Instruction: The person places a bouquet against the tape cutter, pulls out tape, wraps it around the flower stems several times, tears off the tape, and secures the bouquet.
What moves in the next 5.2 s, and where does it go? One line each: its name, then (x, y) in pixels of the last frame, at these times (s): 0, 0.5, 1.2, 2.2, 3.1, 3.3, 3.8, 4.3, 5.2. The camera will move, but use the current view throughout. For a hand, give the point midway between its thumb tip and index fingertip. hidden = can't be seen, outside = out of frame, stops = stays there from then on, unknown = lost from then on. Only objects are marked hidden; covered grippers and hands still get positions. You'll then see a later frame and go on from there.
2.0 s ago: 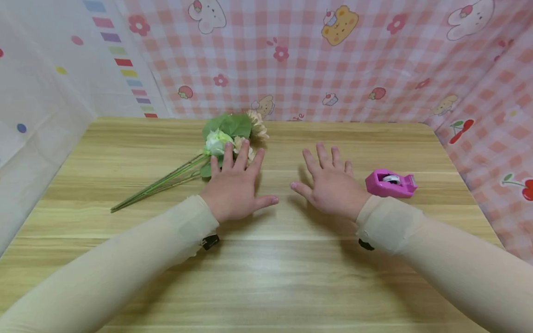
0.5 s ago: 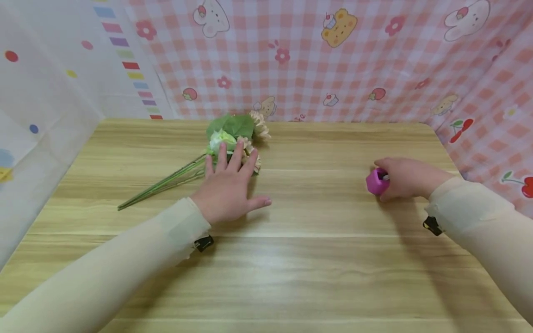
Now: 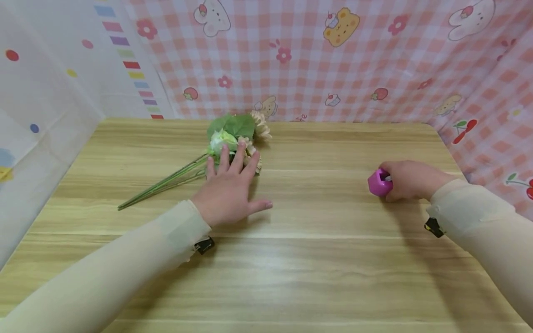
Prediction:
pink tape dispenser: (388, 184) (377, 184) (327, 190) (278, 200) stops
left hand: (265, 175) (263, 176) (258, 182) (261, 189) (262, 196) (263, 196) (263, 196) (266, 195) (275, 195)
right hand: (375, 186) (365, 186) (318, 190) (271, 201) (269, 203) (270, 203) (272, 201) (286, 198) (288, 207)

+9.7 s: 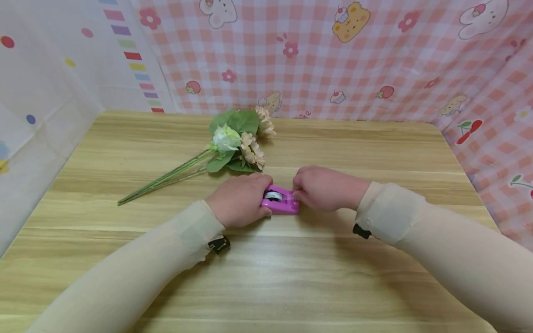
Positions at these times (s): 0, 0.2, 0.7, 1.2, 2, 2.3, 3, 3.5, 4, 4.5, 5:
left hand: (270, 201) (270, 201) (270, 201) (270, 201) (270, 201) (270, 201) (270, 200) (270, 200) (269, 199) (257, 181) (226, 165)
right hand: (294, 196) (294, 196) (298, 196) (303, 195) (304, 198) (306, 198) (315, 198) (320, 194) (326, 180) (329, 172) (332, 170)

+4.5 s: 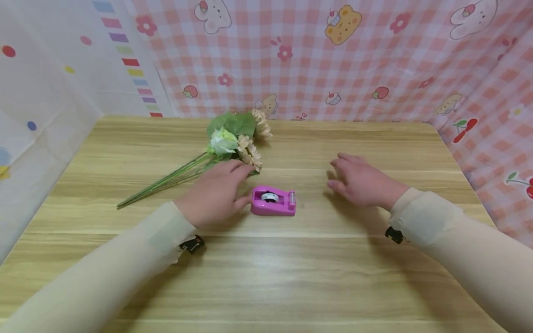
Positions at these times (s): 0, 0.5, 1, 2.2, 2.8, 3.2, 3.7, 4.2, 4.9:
artificial flower bouquet: (211, 154) (211, 154) (211, 154) (211, 155) (211, 156) (212, 155) (214, 152) (219, 148) (244, 138)
left hand: (253, 183) (223, 167) (200, 168) (175, 183) (172, 184) (173, 184) (177, 182) (185, 178) (208, 176)

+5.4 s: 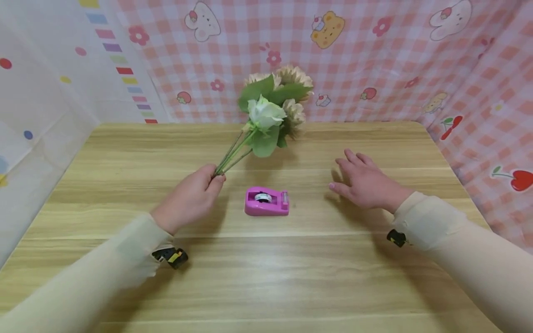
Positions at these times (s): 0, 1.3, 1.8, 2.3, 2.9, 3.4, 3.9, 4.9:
artificial flower bouquet: (251, 134) (330, 181) (326, 187) (329, 181) (323, 180) (316, 174) (312, 173) (307, 167)
left hand: (224, 180) (292, 218) (289, 223) (288, 224) (287, 222) (291, 216) stops

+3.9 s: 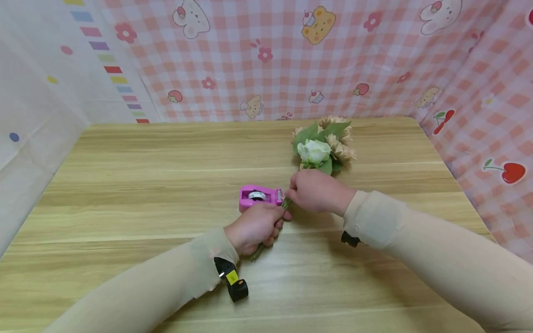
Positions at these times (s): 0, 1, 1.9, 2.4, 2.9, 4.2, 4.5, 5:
artificial flower bouquet: (305, 170) (301, 164) stops

